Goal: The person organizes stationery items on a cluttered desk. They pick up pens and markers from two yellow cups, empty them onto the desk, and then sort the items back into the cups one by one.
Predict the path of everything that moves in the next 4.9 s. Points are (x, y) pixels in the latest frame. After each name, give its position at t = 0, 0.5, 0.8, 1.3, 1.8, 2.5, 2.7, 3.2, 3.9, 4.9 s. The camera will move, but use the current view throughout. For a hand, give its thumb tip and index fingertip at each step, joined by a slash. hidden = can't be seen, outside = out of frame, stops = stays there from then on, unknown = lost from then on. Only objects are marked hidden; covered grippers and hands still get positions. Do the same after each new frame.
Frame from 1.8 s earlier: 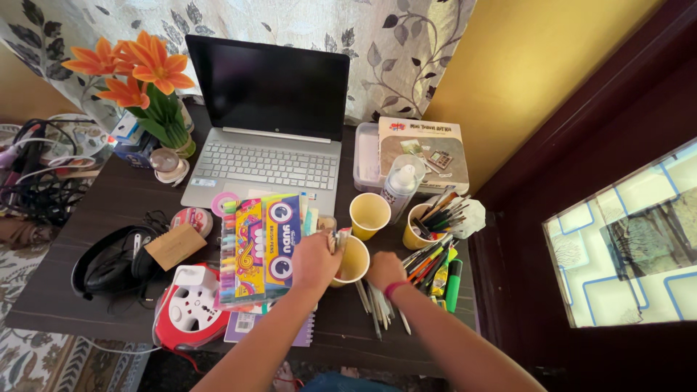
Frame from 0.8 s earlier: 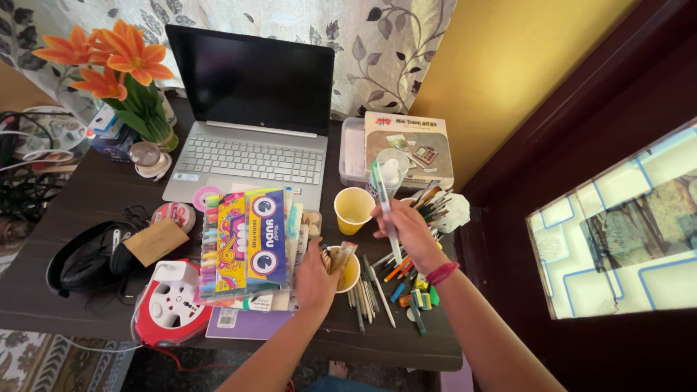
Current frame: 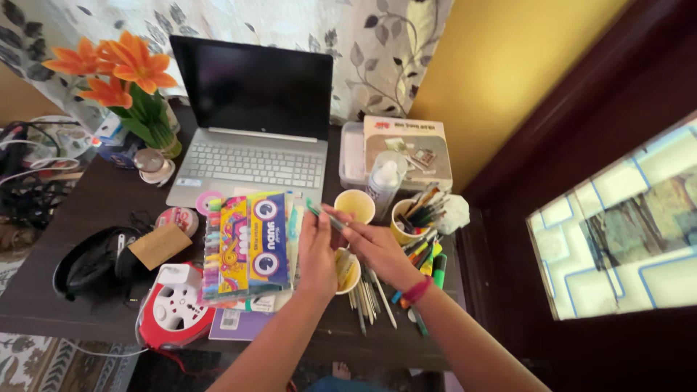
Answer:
clear pen with green cap: (339, 225) (369, 254) (369, 243) (350, 220) (353, 226) (348, 221) (348, 221) (350, 221) (351, 221) (355, 226)
left hand: (322, 218)/(332, 216) (307, 203)/(318, 205) (329, 211)/(344, 210) (321, 205)/(336, 203) (321, 206)/(335, 202) (319, 203)/(334, 197) (322, 203)/(339, 197) (323, 203)/(339, 198) (329, 207)/(343, 201) (343, 205)/(351, 190)
right hand: (348, 231)/(338, 233) (371, 245)/(355, 225) (371, 236)/(363, 234) (368, 238)/(369, 227) (369, 242)/(372, 231) (359, 235)/(362, 224) (358, 234)/(361, 222) (362, 234)/(364, 224) (358, 231)/(363, 222) (355, 233)/(358, 224)

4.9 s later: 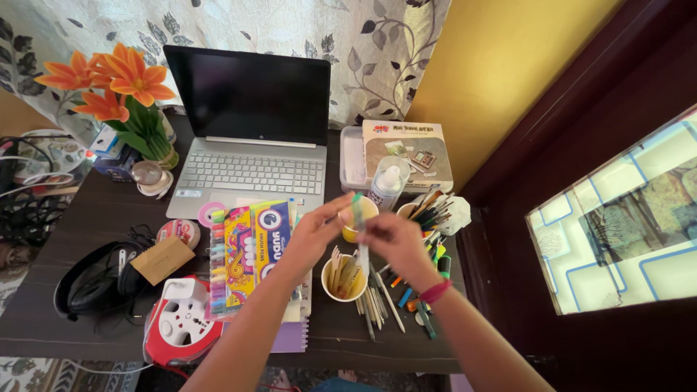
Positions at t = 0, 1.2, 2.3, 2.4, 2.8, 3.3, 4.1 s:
clear pen with green cap: (360, 233) (346, 264) (341, 265) (340, 265) (344, 263) stops
left hand: (349, 213)/(355, 197) (347, 268)/(346, 254) (344, 272)/(346, 258) (346, 273)/(345, 260) (349, 277)/(344, 260) (348, 268)/(346, 254) (342, 266)/(344, 254)
right hand: (361, 240)/(364, 231) (377, 259)/(378, 256) (361, 284)/(358, 275) (358, 279)/(356, 271) (351, 269)/(353, 265) (347, 299)/(354, 262) (354, 268)/(359, 265)

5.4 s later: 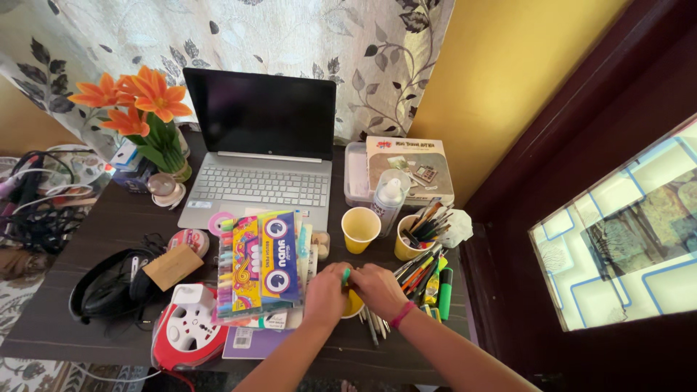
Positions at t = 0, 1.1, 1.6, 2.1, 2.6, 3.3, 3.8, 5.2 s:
wooden sculpting tool: hidden (362, 286) (362, 278) (357, 273) hidden hidden hidden hidden
left hand: (344, 286)/(350, 272) (344, 288)/(340, 267) (343, 288)/(339, 272) (343, 292)/(339, 278) (344, 294)/(340, 277) (349, 301)/(344, 274) (344, 296)/(341, 278) (350, 290)/(342, 278)
right hand: (353, 285)/(353, 281) (362, 308)/(375, 303) (367, 296)/(369, 297) (359, 283)/(362, 286) (355, 283)/(359, 284) (350, 292)/(352, 281) (353, 271)/(350, 268) (352, 289)/(353, 279)

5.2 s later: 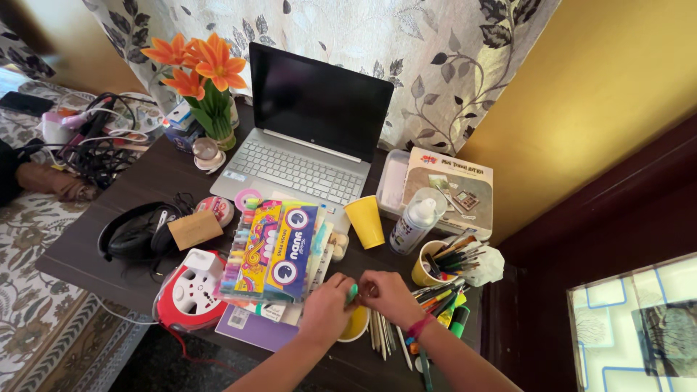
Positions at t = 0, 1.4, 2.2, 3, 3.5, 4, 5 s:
clear pen with green cap: (352, 294) (350, 294) (352, 292) (352, 294) (362, 298) (358, 287) (346, 281)
brown wooden stick: hidden hidden (370, 274) (369, 290) hidden hidden hidden
left hand: (358, 302)/(353, 288) (355, 305)/(351, 290) (355, 304)/(350, 290) (353, 307)/(350, 292) (357, 310)/(341, 262) (359, 302)/(349, 270) (351, 295)/(345, 273)
right hand: (361, 301)/(364, 291) (366, 301)/(366, 288) (364, 278)/(375, 279) (384, 273)/(385, 267) (362, 316)/(363, 291) (361, 294)/(359, 280) (368, 284)/(373, 282)

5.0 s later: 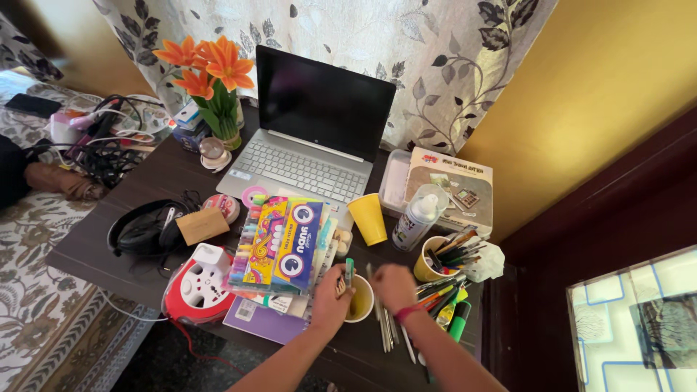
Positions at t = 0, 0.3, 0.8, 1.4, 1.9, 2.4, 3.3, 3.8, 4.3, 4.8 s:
thin dark tool: hidden hidden hidden hidden (394, 294) (396, 271) (360, 277) (359, 301) stops
right hand: (369, 279)/(374, 278) (371, 274)/(375, 269) (375, 274)/(380, 270) (382, 300)/(385, 282) (392, 300)/(399, 293) (398, 269)/(397, 264) (372, 299)/(372, 295) (370, 293)/(378, 283) (358, 282)/(359, 274) (388, 297)/(393, 294)

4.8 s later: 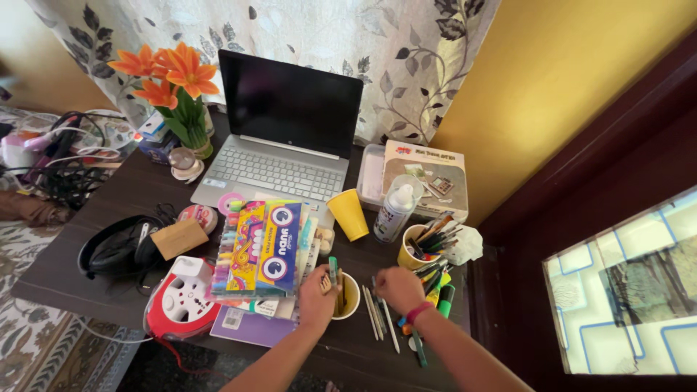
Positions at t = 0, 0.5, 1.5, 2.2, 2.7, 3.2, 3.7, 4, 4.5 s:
bunch of wooden craft tools: (326, 283) (325, 284) (327, 290) hidden hidden hidden (334, 296) stops
white paper blending stump: (370, 314) (372, 320) (379, 292) (348, 275) hidden hidden hidden hidden hidden
gray blending stump: hidden hidden hidden (380, 316) (380, 316) (380, 316) (378, 289) (377, 287) (377, 307)
left hand: (339, 286)/(333, 269) (340, 288)/(331, 271) (347, 293)/(324, 268) (347, 276)/(340, 259) (347, 283)/(344, 278) (339, 282)/(330, 248) (339, 294)/(316, 256) (344, 307)/(318, 260) (344, 312)/(326, 270)
right hand: (374, 290)/(379, 287) (362, 296)/(369, 293) (370, 275)/(377, 276) (349, 269)/(352, 263) (357, 285)/(357, 281) (359, 273)/(356, 265) (377, 309)/(386, 304) (376, 310)/(385, 303) (378, 297)/(382, 296)

